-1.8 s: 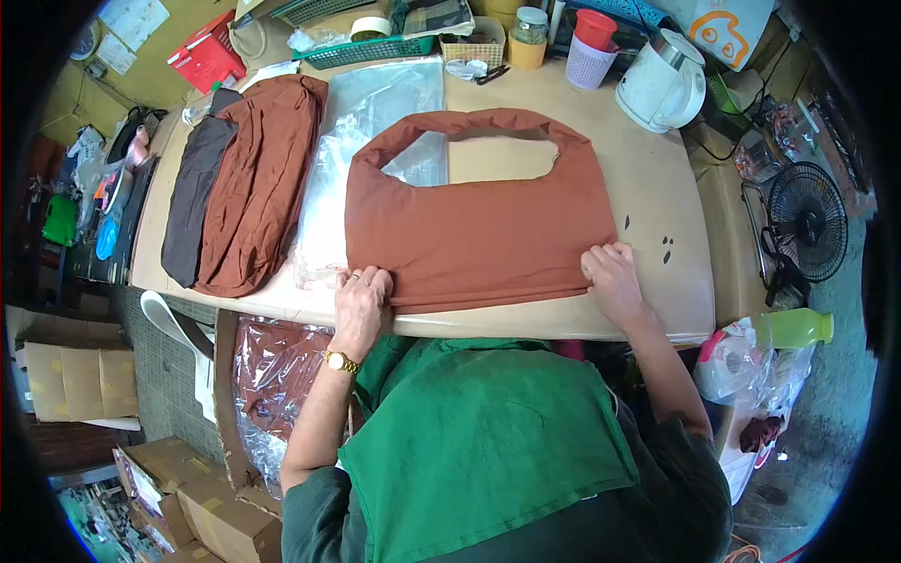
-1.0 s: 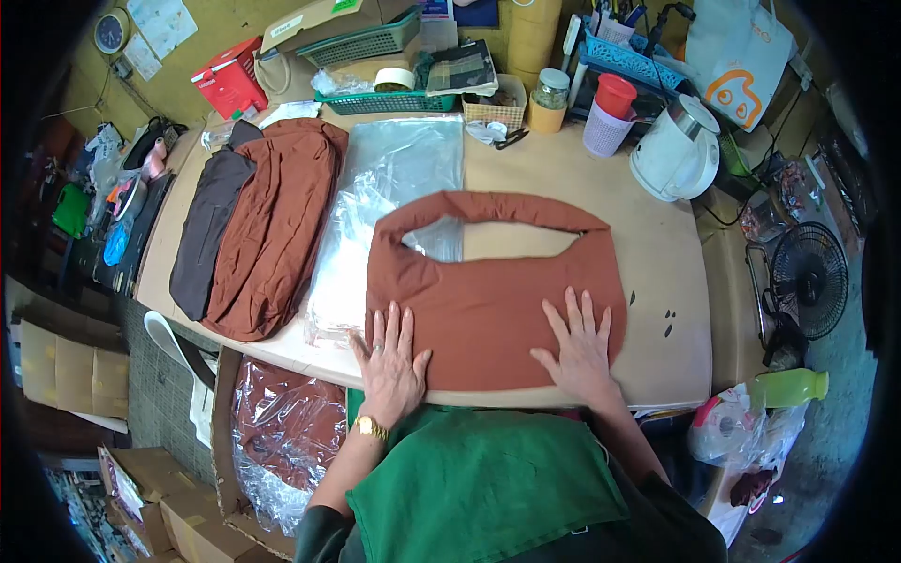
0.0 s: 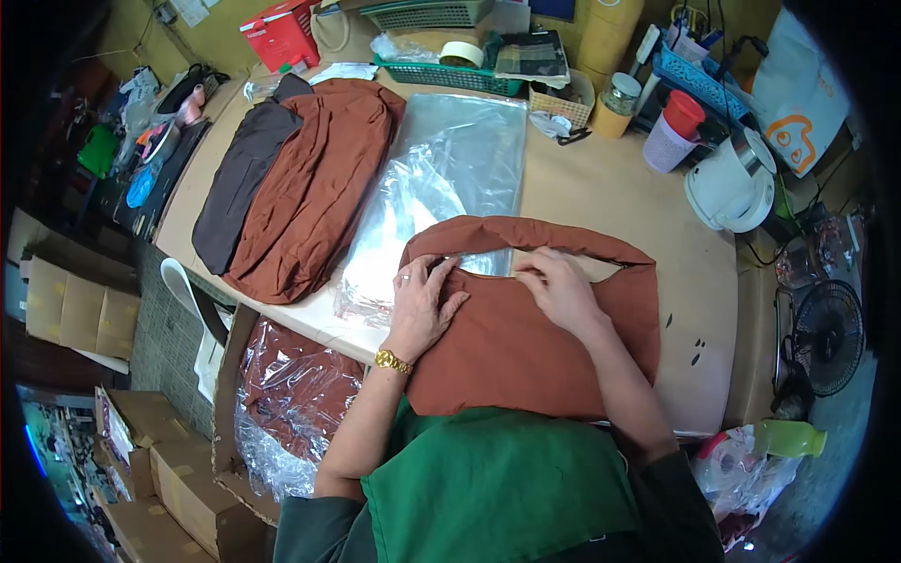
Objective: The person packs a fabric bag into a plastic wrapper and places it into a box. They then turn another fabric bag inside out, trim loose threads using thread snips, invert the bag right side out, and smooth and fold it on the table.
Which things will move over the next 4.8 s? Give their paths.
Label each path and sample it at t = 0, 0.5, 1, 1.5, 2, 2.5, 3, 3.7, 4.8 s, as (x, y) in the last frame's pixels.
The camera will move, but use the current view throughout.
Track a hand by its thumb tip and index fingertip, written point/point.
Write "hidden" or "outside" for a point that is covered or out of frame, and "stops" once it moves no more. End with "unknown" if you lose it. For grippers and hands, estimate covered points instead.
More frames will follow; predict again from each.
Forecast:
rust-brown fabric shoulder bag: (524, 332) (516, 330) (535, 333) (540, 318) (534, 330) (538, 322) (532, 323) (532, 330) hidden
small gray wiping cloth: (549, 125) (549, 125) (549, 125) (549, 125) (549, 125) (548, 124) (580, 172) (545, 289) (542, 284)
left hand: (464, 296)/(454, 259) (462, 296)/(446, 255) (498, 296)/(475, 258) (425, 231)/(453, 214) (449, 238)/(465, 215) (538, 323)/(541, 283) (543, 354)/(547, 302) (540, 364)/(534, 295) unknown
right hand: (526, 275)/(528, 266) (516, 246)/(523, 249) (645, 248)/(616, 231) (662, 250)/(629, 224) (552, 289)/(543, 302) (560, 135)/(561, 128) (579, 168)/(588, 172) (553, 295)/(546, 291) (549, 290)/(545, 290)

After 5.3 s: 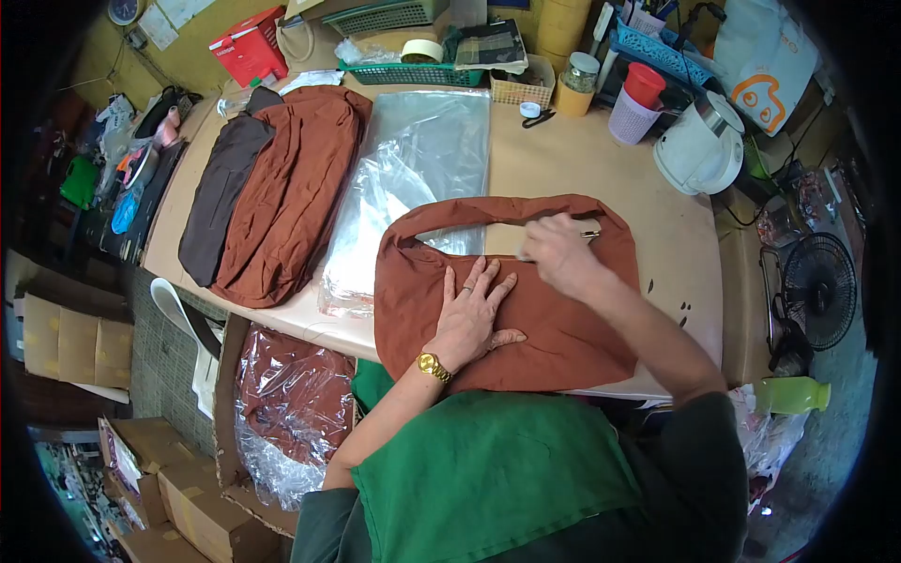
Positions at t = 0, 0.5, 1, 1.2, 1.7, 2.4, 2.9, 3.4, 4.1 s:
rust-brown fabric shoulder bag: hidden (511, 308) (515, 318) (515, 318) (514, 319) (516, 322) (519, 325) (529, 327) (525, 334)
small gray wiping cloth: (525, 251) (542, 229) (517, 275) (512, 276) (519, 275) (519, 281) (520, 283) (521, 287) (467, 277)
right hand: (538, 262)/(533, 260) (548, 236)/(546, 232) (525, 277)/(524, 277) (530, 281)/(529, 283) (530, 280)/(526, 284) (533, 281)/(528, 285) (527, 290)/(527, 290) (527, 287)/(525, 285) (477, 270)/(480, 267)

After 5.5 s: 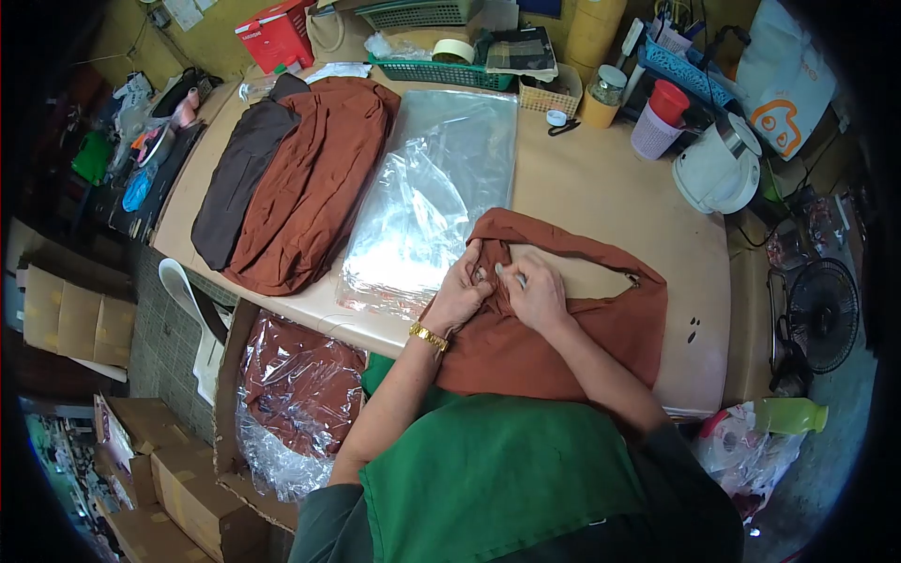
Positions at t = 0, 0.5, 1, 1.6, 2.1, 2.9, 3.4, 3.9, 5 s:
rust-brown fabric shoulder bag: (542, 338) (543, 335) (535, 319) (515, 326) (506, 328) (501, 327) (501, 329) (500, 328) (538, 378)
small gray wiping cloth: (504, 272) (502, 264) (622, 232) (594, 205) (598, 221) (563, 255) (573, 260) (574, 241) (571, 128)
left hand: (494, 285)/(476, 239) (494, 288)/(482, 239) (442, 237)/(447, 217) (564, 269)/(554, 264) (574, 275)/(564, 247) (559, 268)/(549, 238) (562, 266)/(548, 236) (566, 271)/(560, 245) (281, 507)/(157, 512)
right hand: (506, 269)/(512, 272) (506, 267)/(513, 272) (628, 230)/(619, 221) (587, 208)/(589, 206) (593, 224)/(597, 213) (569, 251)/(572, 250) (580, 248)/(580, 248) (579, 224)/(580, 227) (581, 313)/(599, 279)

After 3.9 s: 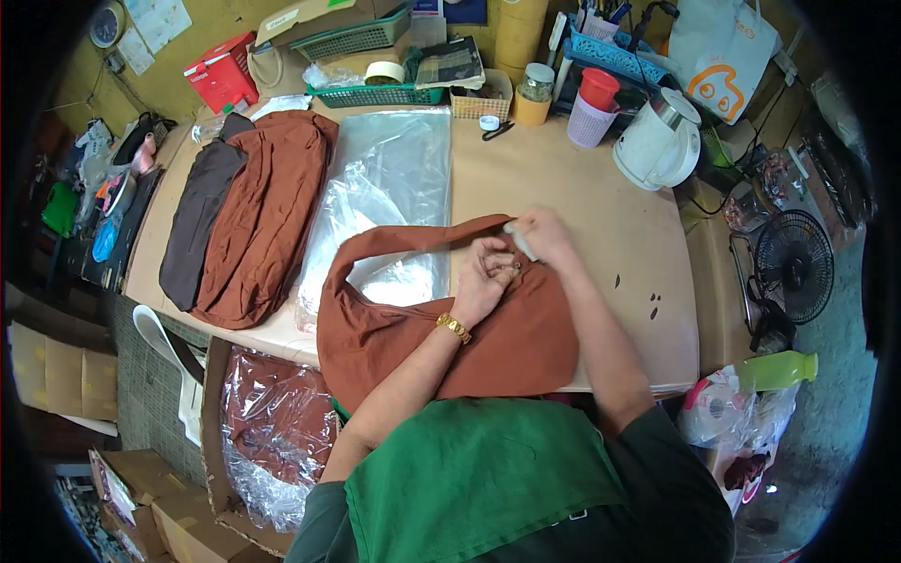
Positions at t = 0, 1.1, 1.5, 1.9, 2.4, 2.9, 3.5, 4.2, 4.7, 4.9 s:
rust-brown fabric shoulder bag: (450, 332) (388, 345) (478, 323) (473, 318) (506, 298) (496, 281) stops
small gray wiping cloth: (521, 239) (503, 130) stops
left hand: (510, 268)/(500, 244) (212, 471)/(117, 463) (388, 226)/(380, 218) (367, 232)/(363, 233) (387, 196)/(377, 180) (416, 300)/(408, 250) (401, 326)/(392, 319) (402, 335)/(391, 325) stops
right hand: (519, 222)/(521, 224) (530, 307)/(543, 270) (575, 235)/(589, 227) (548, 216)/(555, 201) (624, 207)/(634, 175) (612, 280)/(626, 253) (596, 315)/(606, 301) (596, 327)/(610, 335) (598, 330)/(611, 333) (608, 311)/(618, 312)

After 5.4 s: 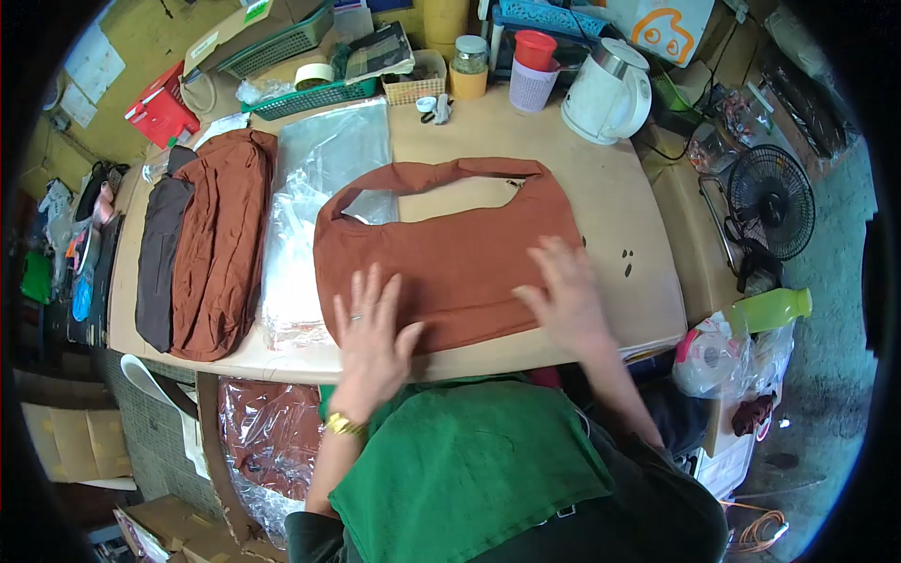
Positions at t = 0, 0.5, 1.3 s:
left hand: (410, 328)/(390, 283) (420, 335)/(382, 284) (416, 365)/(380, 302)
right hand: (530, 289)/(543, 253) (528, 323)/(533, 277) (530, 349)/(538, 288)

